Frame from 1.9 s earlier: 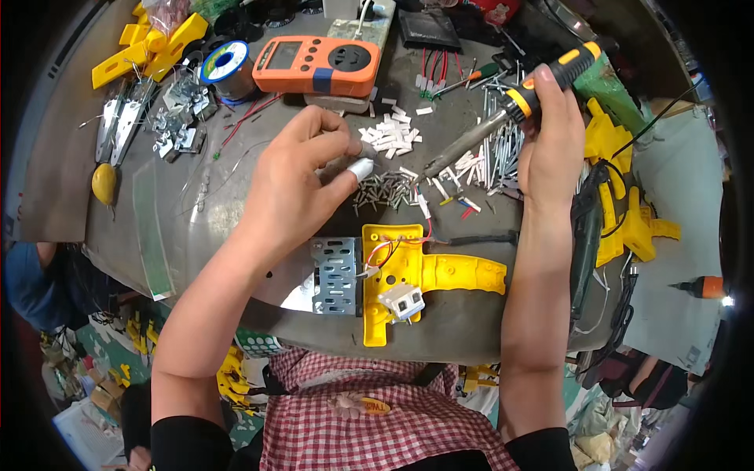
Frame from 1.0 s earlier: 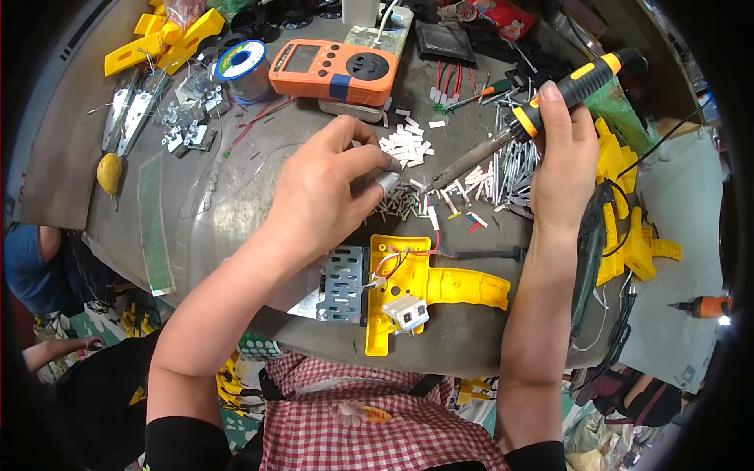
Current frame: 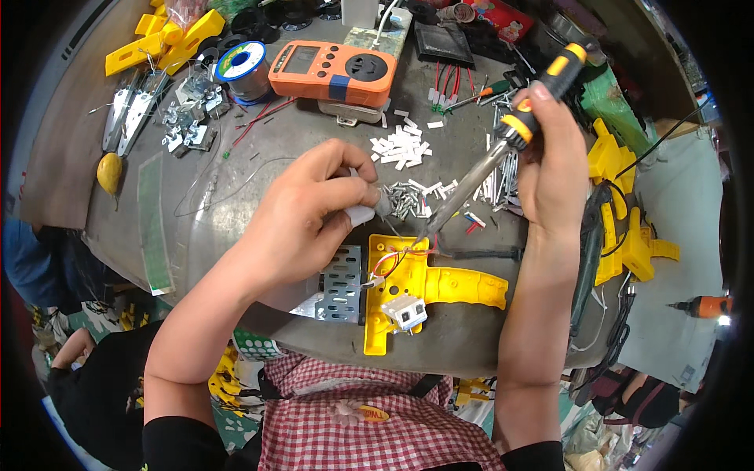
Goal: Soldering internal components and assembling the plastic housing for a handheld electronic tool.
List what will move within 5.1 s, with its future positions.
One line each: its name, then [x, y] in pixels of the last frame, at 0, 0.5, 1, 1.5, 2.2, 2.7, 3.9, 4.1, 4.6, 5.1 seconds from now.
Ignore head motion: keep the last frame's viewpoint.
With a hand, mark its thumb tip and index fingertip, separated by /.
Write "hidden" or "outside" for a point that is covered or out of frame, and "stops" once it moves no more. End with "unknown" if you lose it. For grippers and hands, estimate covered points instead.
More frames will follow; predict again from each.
yellow and black soldering iron: [516, 130] [475, 135] [476, 133] [443, 144] [458, 144] [454, 145] [498, 196] [485, 199] [477, 199] [474, 200]
thin solder wire strand: [257, 171] [259, 177] [246, 186] [193, 238] [182, 247] [179, 255] [205, 266] [215, 265] [216, 260] [226, 235]
left hand: [343, 215]/[366, 200] [335, 227]/[367, 214] [324, 228]/[360, 212] [296, 280]/[315, 257] [318, 270]/[312, 253] [281, 272]/[296, 247] [345, 316]/[351, 302] [347, 312]/[353, 298] [343, 307]/[349, 297] [317, 282]/[331, 255]
right hand: [544, 90]/[525, 95] [489, 91]/[475, 100] [495, 91]/[476, 102] [459, 101]/[440, 109] [482, 100]/[462, 112] [480, 103]/[459, 114] [519, 164]/[502, 175] [505, 168]/[490, 175] [498, 166]/[479, 182] [488, 172]/[478, 185]

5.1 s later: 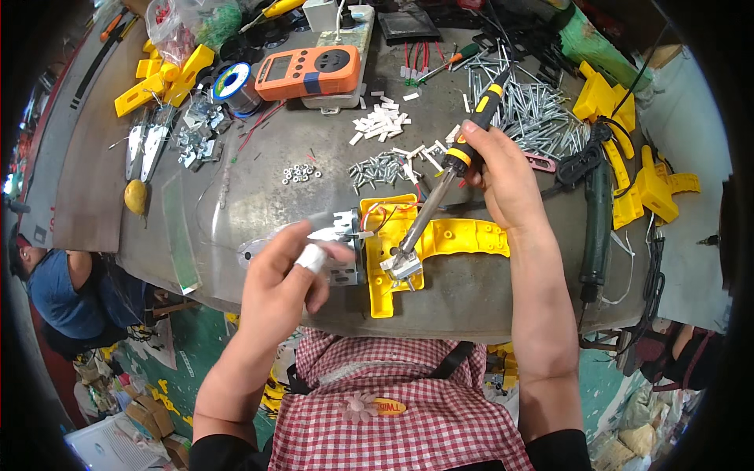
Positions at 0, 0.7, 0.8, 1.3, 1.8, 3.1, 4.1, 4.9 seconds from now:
left hand: [317, 255]/[329, 230] [370, 248]/[368, 231] [372, 253]/[370, 235] [374, 259]/[370, 236] [372, 261]/[370, 239] stops

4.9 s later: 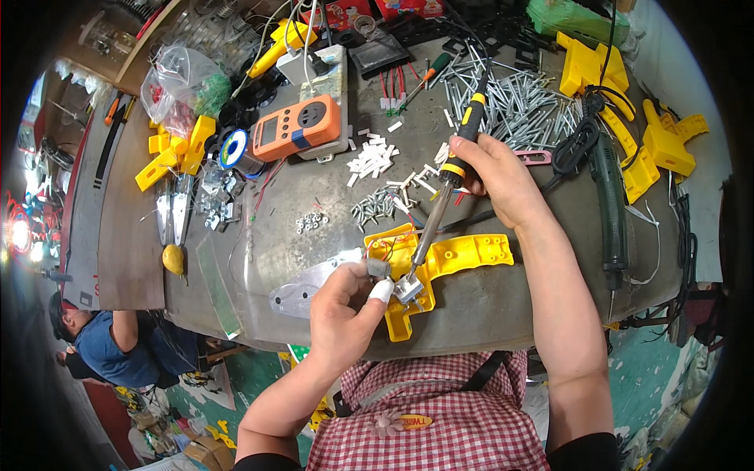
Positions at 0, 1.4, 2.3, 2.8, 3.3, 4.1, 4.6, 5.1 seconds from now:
black power cord: [483, 215] [483, 215] [483, 215] [483, 215] [485, 216] [467, 201] stops
left hand: [385, 289]/[378, 271] [358, 292]/[371, 274] [363, 289]/[380, 273] [340, 231]/[355, 221] [397, 200]/[413, 202] [386, 267]/[385, 241] [392, 270]/[394, 249] [390, 273]/[394, 252]
right hand: [451, 139]/[450, 158] [444, 136]/[448, 159] [445, 138]/[448, 161] [447, 141]/[451, 162] [448, 142]/[449, 161] [455, 140]/[458, 159] [459, 140]/[461, 161] [464, 138]/[466, 162]

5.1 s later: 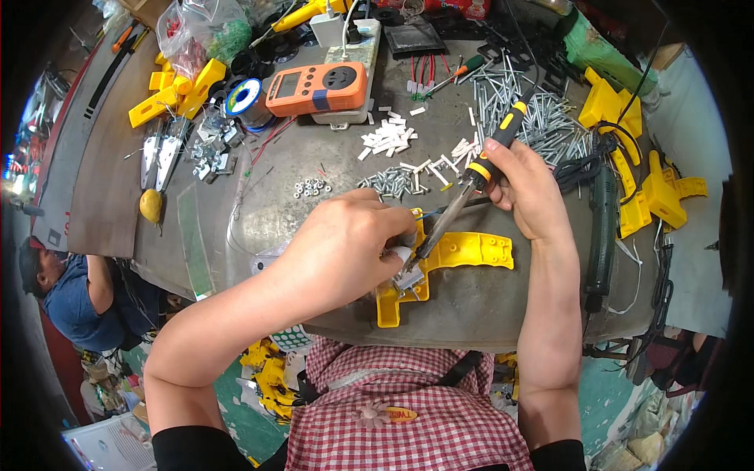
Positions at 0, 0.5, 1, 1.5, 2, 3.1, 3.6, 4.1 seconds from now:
yellow and black soldering iron: [479, 171] [553, 120] [445, 6] [427, 15] stops
black power cord: [483, 201] [515, 194] [512, 198] [508, 190] [461, 201] [525, 190] stops
right hand: [490, 138]/[484, 161] [573, 94]/[560, 109] [450, 16]/[461, 1] [474, 114]/[476, 103] [440, 178]/[434, 172] [406, 207]/[392, 193] [407, 211]/[398, 200] [406, 209]/[397, 197]

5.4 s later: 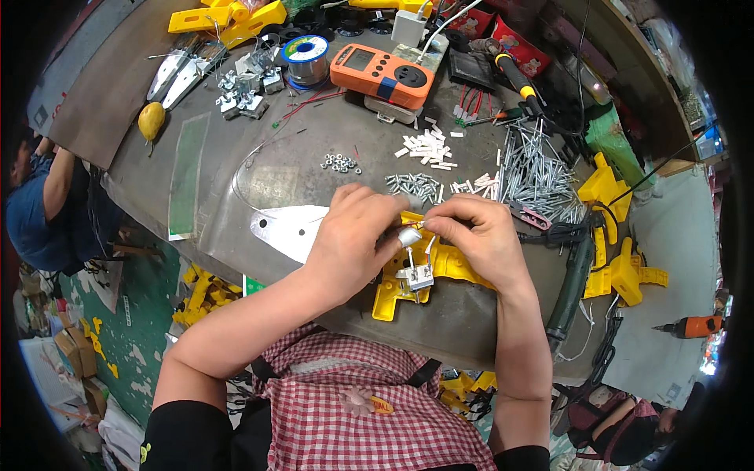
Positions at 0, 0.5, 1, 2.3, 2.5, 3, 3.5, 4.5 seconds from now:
left hand: [402, 234]/[401, 218] [398, 232]/[393, 218] [398, 232]/[387, 217] [379, 244]/[395, 211] [383, 250]/[402, 226] [390, 260]/[396, 252] [387, 253]/[396, 242] [379, 264]/[395, 253]
right hand: [430, 225]/[431, 218] [421, 229]/[430, 217] [431, 227]/[437, 221] [443, 251]/[448, 229] [412, 294]/[434, 264] [395, 298]/[413, 264] [398, 298]/[412, 266] [398, 296]/[409, 274]

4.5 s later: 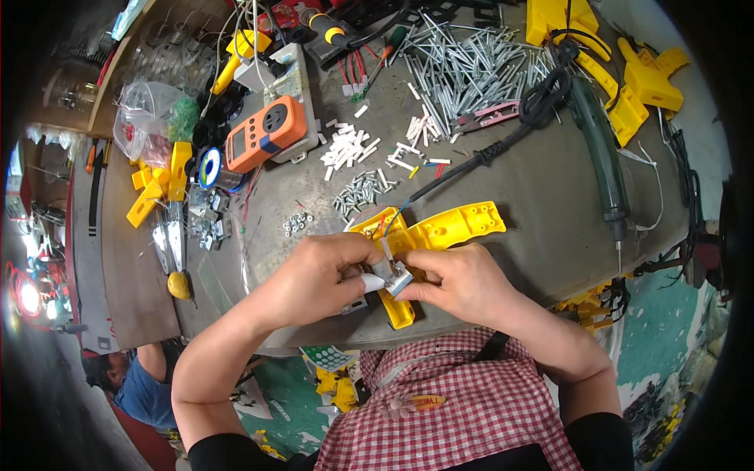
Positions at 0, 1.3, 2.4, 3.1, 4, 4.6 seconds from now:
white and metal thermostat switch: [398, 280] [396, 282] [393, 284] [392, 282] [385, 285] [388, 305]
left hand: [364, 283]/[371, 265] [359, 282]/[368, 269] [362, 272]/[370, 250] [373, 274]/[372, 259] [381, 307]/[370, 251] [394, 304]/[380, 241]
right hand: [401, 297]/[407, 267] [400, 295]/[409, 271] [401, 298]/[404, 267] [400, 299]/[413, 273] [401, 293]/[414, 265] [423, 310]/[424, 274]

